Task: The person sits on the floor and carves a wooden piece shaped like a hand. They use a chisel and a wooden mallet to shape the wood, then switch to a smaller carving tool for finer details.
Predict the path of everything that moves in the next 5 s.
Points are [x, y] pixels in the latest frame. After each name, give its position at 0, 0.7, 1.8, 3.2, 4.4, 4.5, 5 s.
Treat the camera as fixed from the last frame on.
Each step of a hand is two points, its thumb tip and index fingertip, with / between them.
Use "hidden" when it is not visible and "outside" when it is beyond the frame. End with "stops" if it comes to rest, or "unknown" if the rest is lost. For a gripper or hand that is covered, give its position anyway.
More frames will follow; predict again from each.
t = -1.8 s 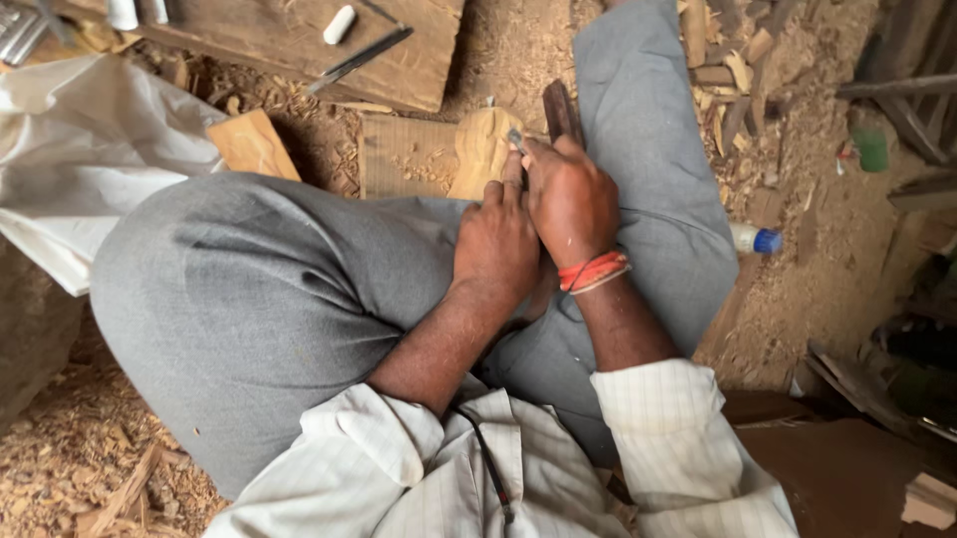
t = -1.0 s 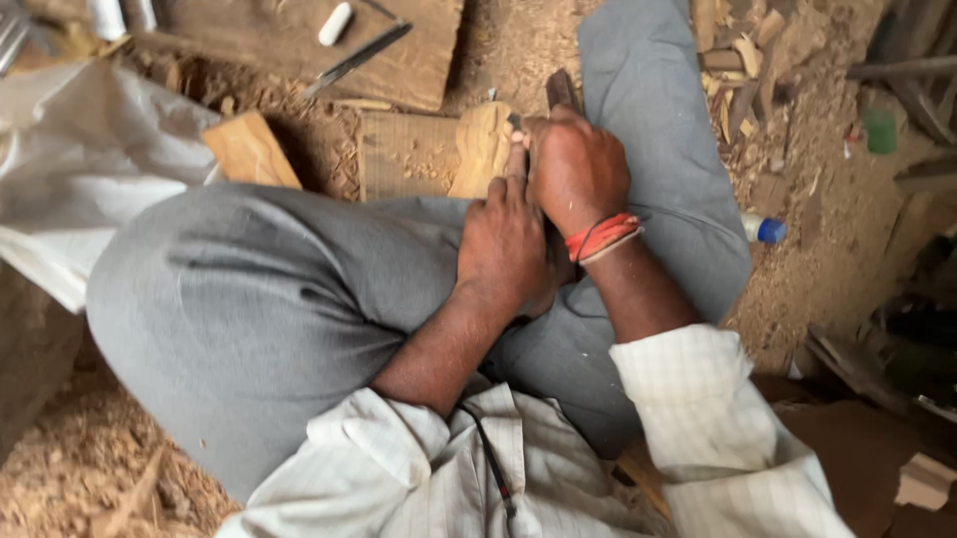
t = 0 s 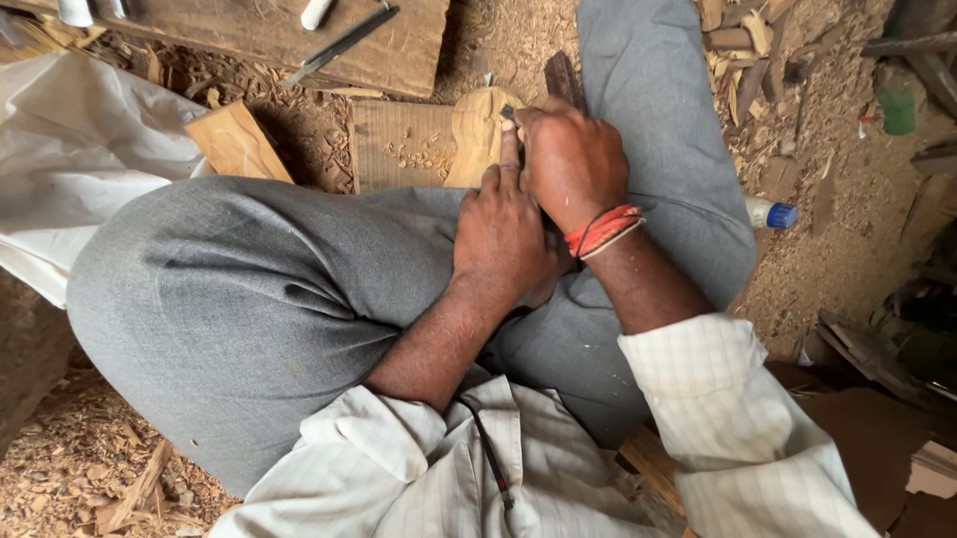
flat steel carving chisel: [510, 114] [514, 116] [510, 125] outside outside stops
dark wooden mallet stick: [562, 79] [562, 79] [562, 79] [551, 169] [534, 159] [535, 160] [528, 163]
left hand: [543, 239]/[515, 182] [539, 241]/[516, 170] [525, 231]/[509, 205] outside outside outside outside
right hand: [531, 149]/[520, 116] [534, 132]/[521, 114] [520, 138]/[516, 123] [545, 176]/[562, 138] [524, 169]/[544, 112] [523, 168]/[544, 109] [520, 176]/[541, 118]

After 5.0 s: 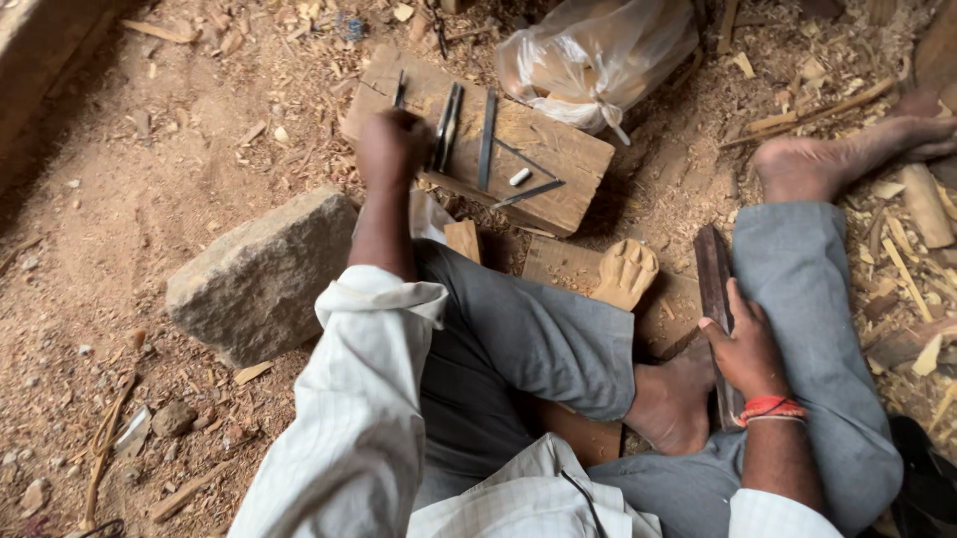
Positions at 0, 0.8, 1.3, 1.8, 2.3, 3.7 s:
dark wooden mallet stick: [718, 317] [715, 298] [751, 315] [757, 328] [735, 317] [750, 320]
narrow steel chisel: [401, 102] [526, 174] [611, 225] hidden hidden hidden
left hand: [415, 120]/[407, 121] [481, 121]/[478, 110] [622, 229]/[615, 225] [626, 260]/[630, 263] [619, 267]/[625, 268] unknown
right hand: [702, 322]/[735, 278] [698, 343]/[749, 310] [729, 318]/[772, 283] [721, 329]/[789, 308] [711, 331]/[770, 300] [722, 305]/[726, 308]

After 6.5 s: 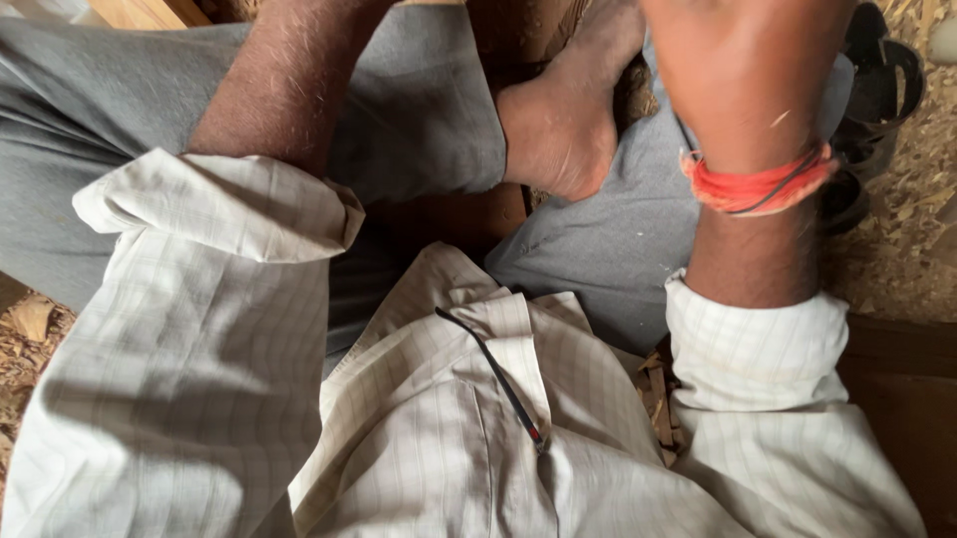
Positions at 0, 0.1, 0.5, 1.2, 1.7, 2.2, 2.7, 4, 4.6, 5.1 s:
dark wooden mallet stick: hidden hidden hidden [665, 9] outside [646, 0] [599, 13] [517, 133] [528, 159] [524, 196]
narrow steel chisel: hidden hidden hidden outside outside outside [475, 9] [487, 16] outside outside

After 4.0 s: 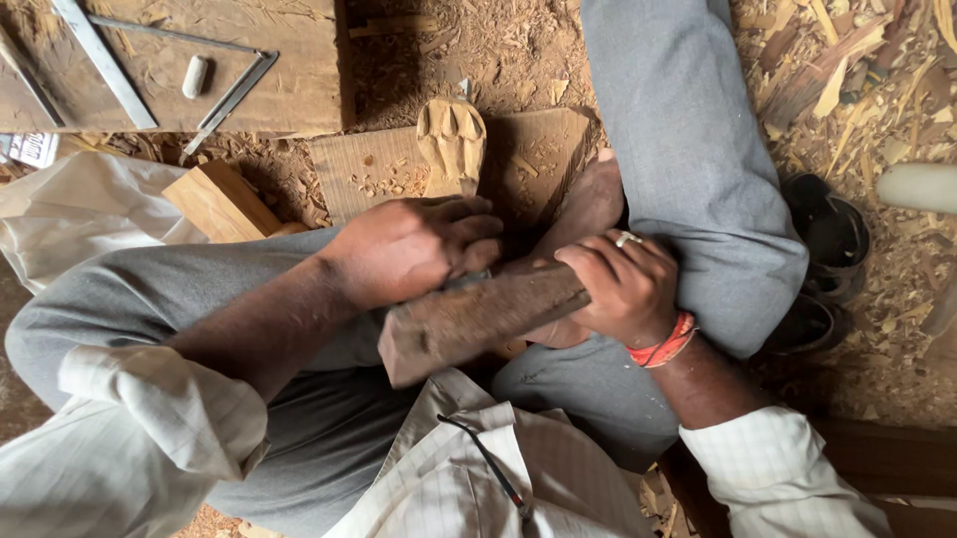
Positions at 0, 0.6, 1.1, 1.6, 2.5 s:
dark wooden mallet stick: [501, 311] [510, 337] [509, 368] [502, 319] [567, 264]
narrow steel chisel: [470, 224] [467, 199] [472, 195] [490, 190] [466, 130]
left hand: [467, 261]/[489, 244] [473, 268]/[482, 253] [470, 264]/[479, 250] [473, 285]/[491, 251] [464, 163]/[473, 146]
right hand: [543, 270]/[567, 254] [534, 279]/[564, 262] [542, 275]/[562, 266] [536, 271]/[565, 259] [563, 244]/[600, 221]

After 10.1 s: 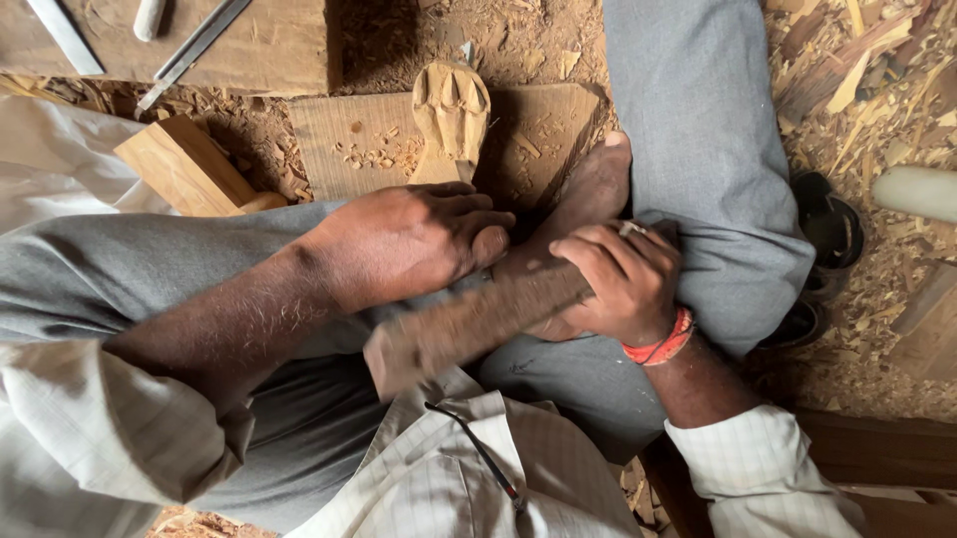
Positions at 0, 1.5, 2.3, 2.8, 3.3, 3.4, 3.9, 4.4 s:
dark wooden mallet stick: [493, 314] [512, 335] [518, 308] [513, 320] [520, 313] [512, 314] [501, 348] [476, 312]
narrow steel chisel: [467, 179] [469, 167] [496, 179] [464, 170] [453, 182] [450, 172] [457, 177] [458, 179]
left hand: [465, 247]/[482, 225] [461, 255]/[480, 236] [475, 261]/[501, 231] [466, 253]/[482, 239] [457, 259]/[474, 242] [459, 263]/[470, 245] [426, 253]/[433, 245] [439, 245]/[465, 240]
right hand: [534, 275]/[562, 245] [538, 268]/[567, 258] [542, 250]/[574, 243] [538, 253]/[569, 249] [537, 249]/[571, 245] [535, 253]/[567, 247] [534, 336]/[546, 242] [520, 305]/[536, 234]

